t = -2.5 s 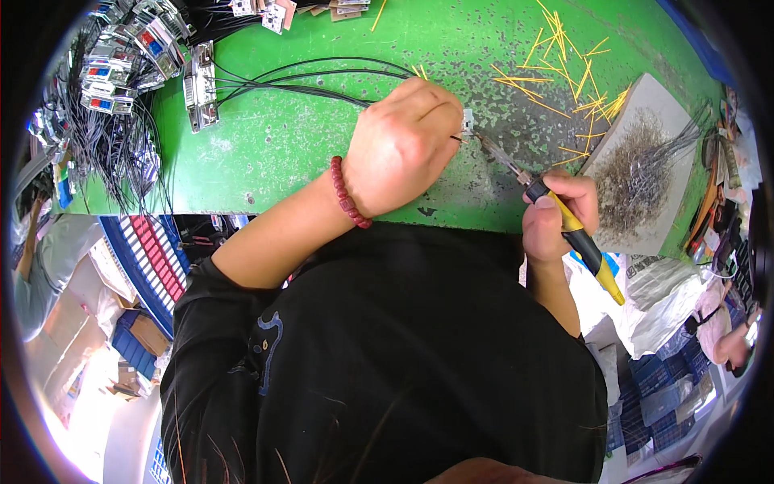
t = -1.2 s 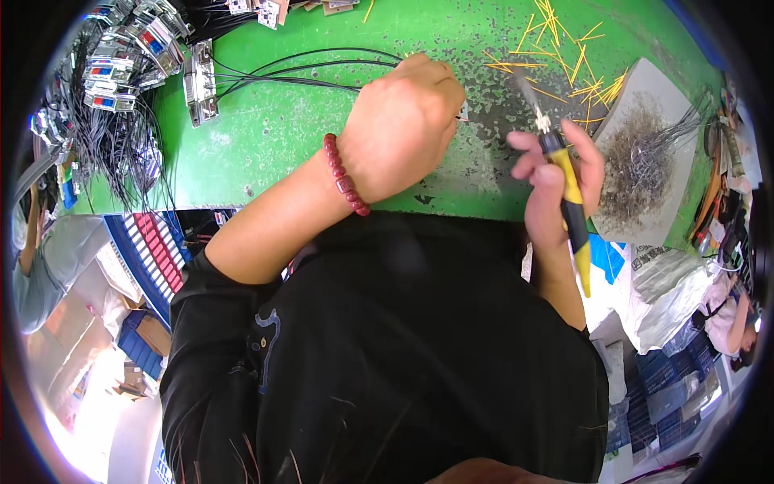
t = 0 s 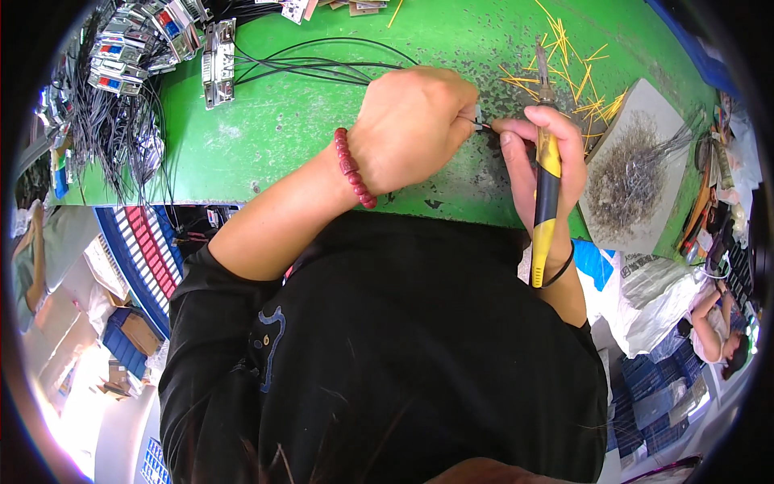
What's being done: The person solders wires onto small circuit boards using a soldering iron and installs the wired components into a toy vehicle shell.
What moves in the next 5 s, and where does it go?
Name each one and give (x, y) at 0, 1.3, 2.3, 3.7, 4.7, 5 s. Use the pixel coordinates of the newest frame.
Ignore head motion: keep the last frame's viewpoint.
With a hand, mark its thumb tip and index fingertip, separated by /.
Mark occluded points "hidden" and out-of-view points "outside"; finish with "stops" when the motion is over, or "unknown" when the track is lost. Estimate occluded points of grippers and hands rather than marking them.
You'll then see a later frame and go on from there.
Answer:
yellow and black soldering iron: (548, 169) (578, 201) (563, 207) (565, 200) stops
small white circuit board: (476, 116) (477, 117) (476, 115) (487, 129) stops
left hand: (464, 121)/(460, 112) (457, 115)/(453, 113) (459, 114)/(453, 112) (460, 111)/(445, 106) stops
right hand: (504, 131)/(527, 107) (582, 194)/(562, 136) (537, 179)/(547, 166) (547, 181)/(555, 164) (559, 187)/(566, 172) (553, 182)/(566, 167)

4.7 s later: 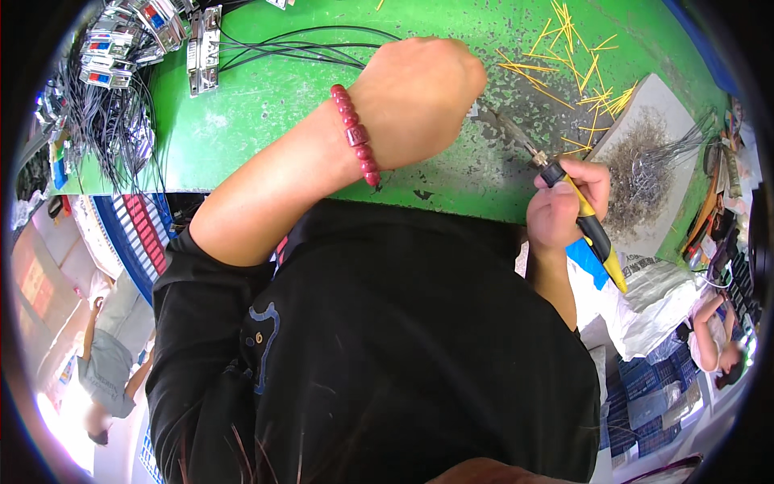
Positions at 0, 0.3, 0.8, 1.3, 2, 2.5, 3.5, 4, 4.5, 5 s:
yellow and black soldering iron: (571, 198) (569, 194) (568, 214) hidden (723, 259) (698, 207) (640, 34) (638, 185) (517, 119) (595, 217)
black toy vehicle shell: hidden hidden hidden hidden hidden outside outside (471, 15) stops
left hand: (457, 97)/(443, 90) (456, 98)/(440, 92) (449, 106)/(440, 104) (504, 70)/(504, 56) unknown
right hand: (559, 182)/(568, 166) (553, 176)/(568, 161) (543, 162)/(544, 141) unknown

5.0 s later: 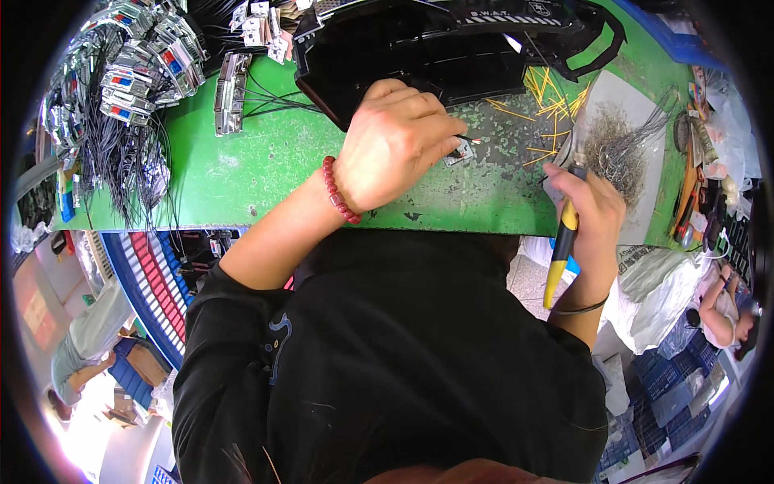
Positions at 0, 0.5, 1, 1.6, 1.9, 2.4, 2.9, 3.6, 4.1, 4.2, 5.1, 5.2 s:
yellow and black soldering iron: (568, 212) (556, 202) (616, 273) (522, 177) (531, 179) (522, 182) (521, 179) (511, 172) (516, 176) (512, 176) (491, 167) (489, 170)
left hand: (450, 141)/(457, 129) (455, 150)/(460, 137) (451, 152)/(453, 146) (452, 155)/(451, 145) (452, 153)/(450, 145) (450, 143)/(445, 139) stops
right hand: (560, 194)/(556, 176) (512, 173)/(539, 172) (624, 229)/(639, 194) (471, 153)/(502, 133) (483, 157)/(515, 142) (480, 160)/(504, 144) (477, 153)/(498, 138) (467, 146)/(490, 124) (476, 149)/(494, 138) (471, 148)/(488, 137) (470, 158)/(463, 137) (465, 161)/(464, 137)

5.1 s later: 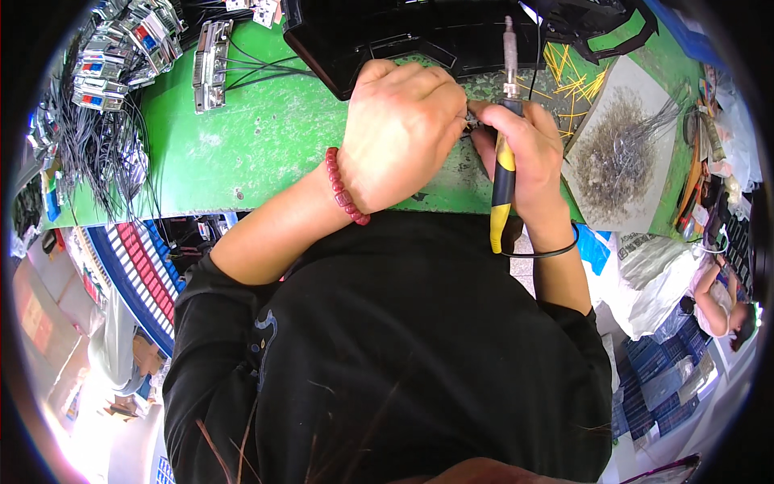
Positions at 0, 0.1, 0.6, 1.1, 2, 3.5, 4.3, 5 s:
yellow and black soldering iron: (505, 145) (504, 148) (500, 148) (663, 267) (650, 237) (557, 201) (550, 199) (543, 200)
left hand: (457, 114)/(453, 112) (458, 114)/(456, 114) (456, 107)/(452, 111) (444, 109)/(442, 115) (440, 109)/(443, 113) (458, 109)/(456, 111) stops
right hand: (481, 134)/(478, 111) (476, 137)/(478, 112) (471, 133)/(483, 105) (680, 257)/(672, 223) (651, 212)/(652, 207) (540, 182)/(546, 167) (524, 179)/(540, 164) (513, 184)/(532, 166)

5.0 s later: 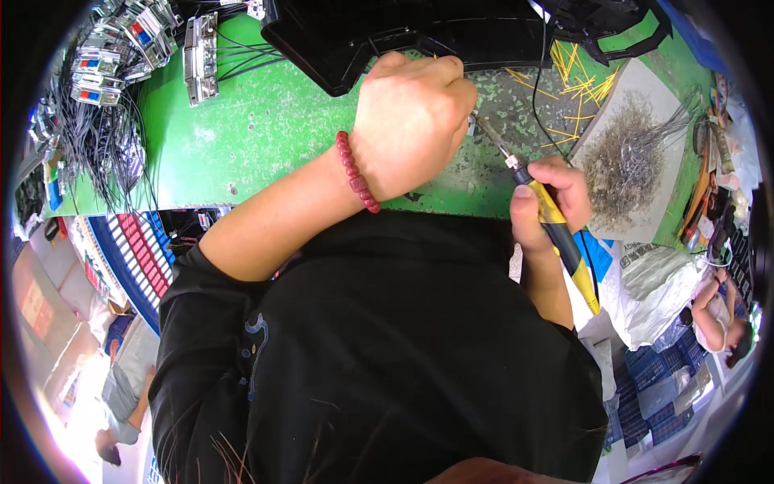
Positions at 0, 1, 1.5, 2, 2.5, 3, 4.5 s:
yellow and black soldering iron: (544, 206) (552, 204) (545, 213) (539, 212) (552, 206) (535, 178) (585, 200)
left hand: (457, 106)/(455, 108) (456, 106)/(452, 109) (456, 106)/(450, 112) (457, 106)/(452, 112) (458, 105)/(451, 111) (460, 111)/(457, 107) (491, 151)/(495, 141)
right hand: (513, 187)/(534, 169) (519, 189)/(541, 156) (516, 191)/(538, 178) (507, 192)/(532, 178) (525, 194)/(556, 170) (485, 144)/(516, 128) (528, 175)/(574, 146)

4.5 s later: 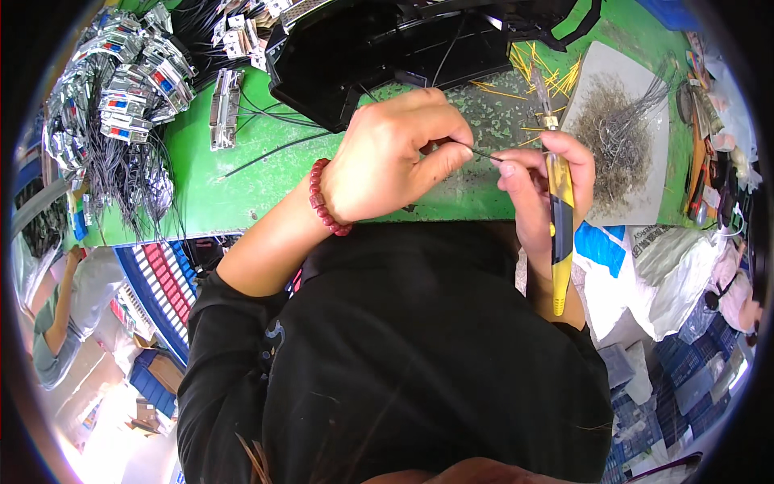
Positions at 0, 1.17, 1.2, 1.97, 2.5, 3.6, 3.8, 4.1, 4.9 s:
yellow and black soldering iron: (558, 181) (544, 171) (543, 172) (540, 178) (565, 205) (537, 216) stops
left hand: (464, 154)/(464, 144) (467, 161)/(463, 158) (467, 162)/(463, 159) (465, 174)/(461, 171) (441, 145)/(441, 141) (444, 142)/(441, 138) (444, 143)/(441, 138) (445, 142)/(441, 138) (447, 142)/(447, 135)
right hand: (501, 169)/(536, 134) (489, 176)/(530, 129) (488, 177)/(528, 130) (481, 178)/(525, 141) (578, 205)/(548, 150) (513, 204)/(526, 188) (516, 204)/(529, 189) (522, 206)/(535, 189) (511, 203)/(524, 188)

